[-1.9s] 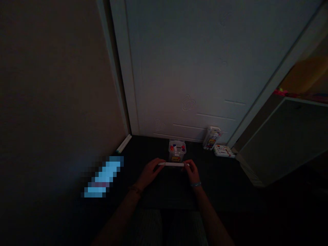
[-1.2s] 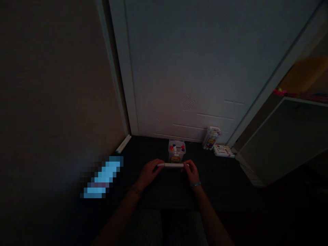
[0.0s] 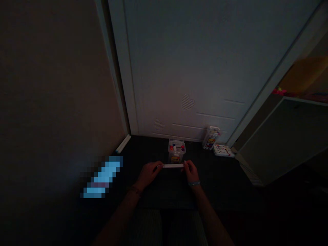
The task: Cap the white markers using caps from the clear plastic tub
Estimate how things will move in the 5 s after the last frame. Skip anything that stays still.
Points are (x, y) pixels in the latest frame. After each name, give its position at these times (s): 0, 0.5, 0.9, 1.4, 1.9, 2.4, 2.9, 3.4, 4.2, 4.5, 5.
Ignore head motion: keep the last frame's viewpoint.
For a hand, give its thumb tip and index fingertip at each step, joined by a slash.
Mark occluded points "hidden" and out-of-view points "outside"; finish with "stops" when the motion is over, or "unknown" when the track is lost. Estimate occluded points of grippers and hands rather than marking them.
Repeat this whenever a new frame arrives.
left hand: (162, 167)/(164, 168) (162, 166)/(164, 165) (162, 165)/(164, 166) (162, 165)/(162, 169) (165, 168)/(166, 168) (166, 172)/(167, 169) (165, 172)/(165, 171) (166, 172)/(166, 169) (162, 166)/(164, 162) (160, 163)/(161, 155) (160, 164)/(161, 163)
right hand: (185, 163)/(183, 167) (186, 164)/(183, 168) (185, 164)/(183, 169) (182, 166)/(184, 175) (181, 166)/(182, 174) (181, 165)/(183, 175) (181, 165)/(183, 175) (183, 164)/(183, 173) (181, 166)/(179, 177) (175, 173)/(172, 178) (180, 168)/(178, 166)

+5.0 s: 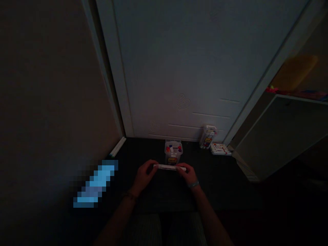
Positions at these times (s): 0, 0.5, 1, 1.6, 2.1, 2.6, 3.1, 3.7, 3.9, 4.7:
white marker: (170, 167) (173, 167) (171, 167) (169, 169) (168, 169) (167, 171) (166, 171) (189, 158) (184, 159) (182, 160)
left hand: (157, 166)/(158, 164) (164, 173)/(165, 170) (159, 168)/(161, 167) (156, 166)/(158, 166) (156, 166)/(158, 164) (156, 166)/(155, 163) (159, 170)/(155, 158) (169, 175)/(164, 158) (171, 172)/(165, 158) (167, 172)/(164, 160)
right hand: (177, 169)/(176, 167) (184, 163)/(182, 161) (181, 165)/(180, 165) (175, 172)/(172, 169) (173, 175)/(171, 170) (171, 177)/(170, 172) (171, 177)/(169, 172) (185, 162)/(185, 159) (181, 163)/(181, 161) (181, 167)/(180, 164)

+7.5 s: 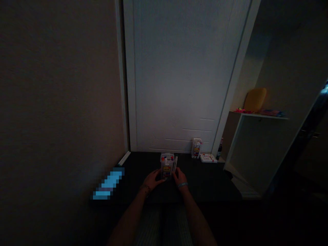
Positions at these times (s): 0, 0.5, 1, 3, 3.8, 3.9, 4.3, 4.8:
white marker: (175, 165) (174, 166) (174, 166) (174, 166) (176, 165) (176, 165) (186, 160) (172, 148)
right hand: (174, 172)/(173, 170) (174, 172)/(173, 169) (174, 173)/(173, 169) (174, 172)/(173, 170) (174, 171)/(173, 170) (174, 171)/(174, 170) (183, 161)/(184, 159) (168, 153)/(171, 151)

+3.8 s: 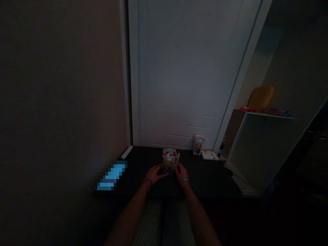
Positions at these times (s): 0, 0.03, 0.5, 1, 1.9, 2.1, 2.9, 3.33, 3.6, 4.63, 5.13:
white marker: (177, 161) (177, 161) (188, 156) (174, 144) hidden hidden hidden hidden hidden hidden hidden
right hand: (176, 167)/(175, 166) (176, 166)/(175, 166) (184, 158)/(186, 155) (170, 149)/(173, 147) (167, 154)/(170, 154) (168, 153)/(169, 153) (167, 173)/(176, 160) (167, 173)/(174, 160) (168, 173)/(172, 163) stops

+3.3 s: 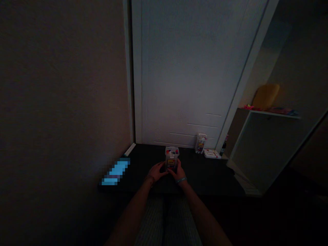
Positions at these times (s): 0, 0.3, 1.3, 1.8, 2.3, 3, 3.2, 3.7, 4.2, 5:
white marker: (130, 149) (130, 149) (130, 149) (132, 147) (138, 147) (154, 154) (154, 153) (158, 145) (172, 157) (182, 140)
white marker: (131, 150) (131, 150) (131, 150) (133, 147) (139, 146) (155, 154) stops
left hand: (168, 172)/(167, 162) (168, 173)/(167, 162) (135, 152)/(134, 146) (137, 151)/(134, 148) (138, 153)/(139, 149) (152, 160)/(153, 157) (153, 159)/(154, 158) (155, 149)/(159, 150) (168, 160)/(172, 159) (174, 165)/(163, 154)
right hand: (170, 170)/(176, 158) (170, 170)/(174, 161) (170, 170)/(174, 161) (170, 171)/(174, 161) (170, 171)/(174, 161) (170, 171)/(174, 161) (170, 171)/(174, 162) (170, 170)/(174, 161) (186, 159)/(186, 152) (189, 131)/(188, 131)

